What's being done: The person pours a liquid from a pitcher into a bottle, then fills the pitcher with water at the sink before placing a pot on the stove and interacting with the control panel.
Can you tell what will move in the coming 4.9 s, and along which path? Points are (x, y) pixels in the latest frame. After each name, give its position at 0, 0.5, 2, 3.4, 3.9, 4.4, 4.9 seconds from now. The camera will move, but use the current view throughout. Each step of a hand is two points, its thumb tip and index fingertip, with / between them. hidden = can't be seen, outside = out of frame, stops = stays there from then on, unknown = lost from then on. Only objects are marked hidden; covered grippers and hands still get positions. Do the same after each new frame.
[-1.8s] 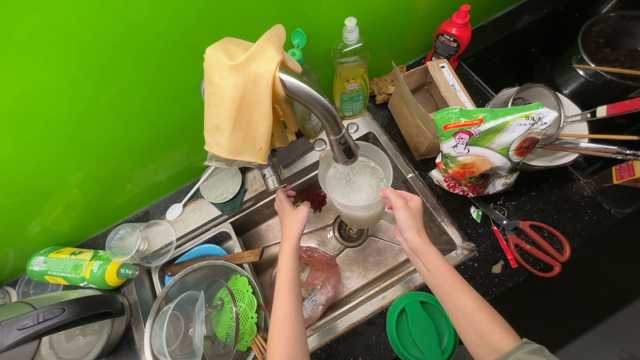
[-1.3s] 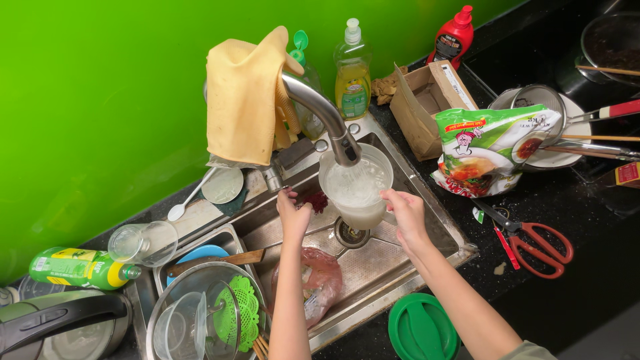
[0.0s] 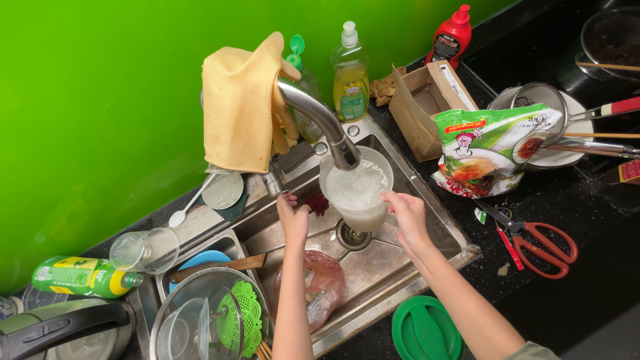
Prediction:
translucent plastic pitcher: (358, 189) (361, 191) (630, 222) (590, 165) (601, 184) stops
wooden chopstick with green band: (609, 66) (609, 66) (609, 66) (609, 66) (609, 66) (601, 68) (581, 78)
chrome faucet lever: (279, 190) (278, 176) hidden hidden hidden hidden hidden
left hand: (305, 207)/(292, 194) (303, 197)/(289, 186) outside/(606, 183) outside/(580, 119) (634, 177)/(582, 177) outside outside
right hand: (385, 195)/(382, 198) (390, 198)/(387, 202) outside outside/(636, 182) outside outside outside

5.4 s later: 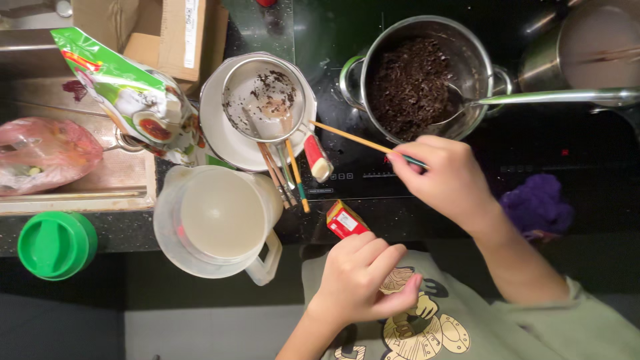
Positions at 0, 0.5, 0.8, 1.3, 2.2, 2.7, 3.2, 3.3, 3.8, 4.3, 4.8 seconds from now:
wooden chopstick with green band: (368, 144) (320, 131) (322, 144) (322, 144) (322, 144) (322, 144) (322, 144) (322, 144) (322, 144) (322, 144) hidden
left hand: (413, 276)/(400, 254) (398, 263)/(387, 242) (404, 261)/(393, 242) (423, 213)/(412, 179) (445, 204)/(433, 176) (440, 226)/(433, 219) (454, 237)/(445, 228) (456, 236)/(446, 228) (457, 244)/(444, 237) (346, 292)/(344, 289) outside
right hand: (394, 157)/(396, 151) (337, 150)/(332, 131) (400, 186)/(405, 164) (463, 191)/(476, 163) (486, 229)/(484, 192) (473, 219)/(467, 185) (421, 224)/(387, 178) (425, 226)/(384, 179) (436, 218)/(415, 182) (362, 313)/(354, 313) outside

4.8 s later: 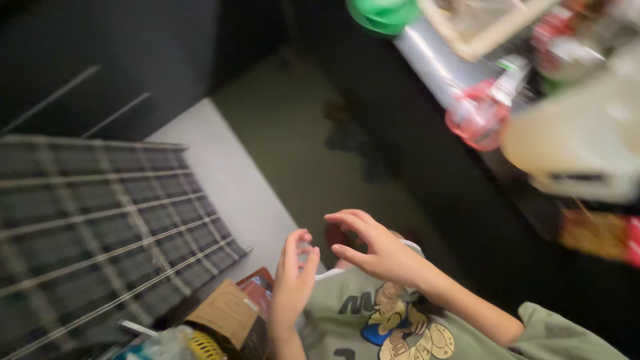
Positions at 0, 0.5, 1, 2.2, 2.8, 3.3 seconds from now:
left hand: (319, 253)/(311, 238) (250, 121)/(236, 112) (208, 37)/(197, 33) outside outside outside
right hand: (336, 253)/(327, 226) (256, 111)/(252, 101) (217, 25)/(212, 21) outside (287, 7)/(330, 12) outside

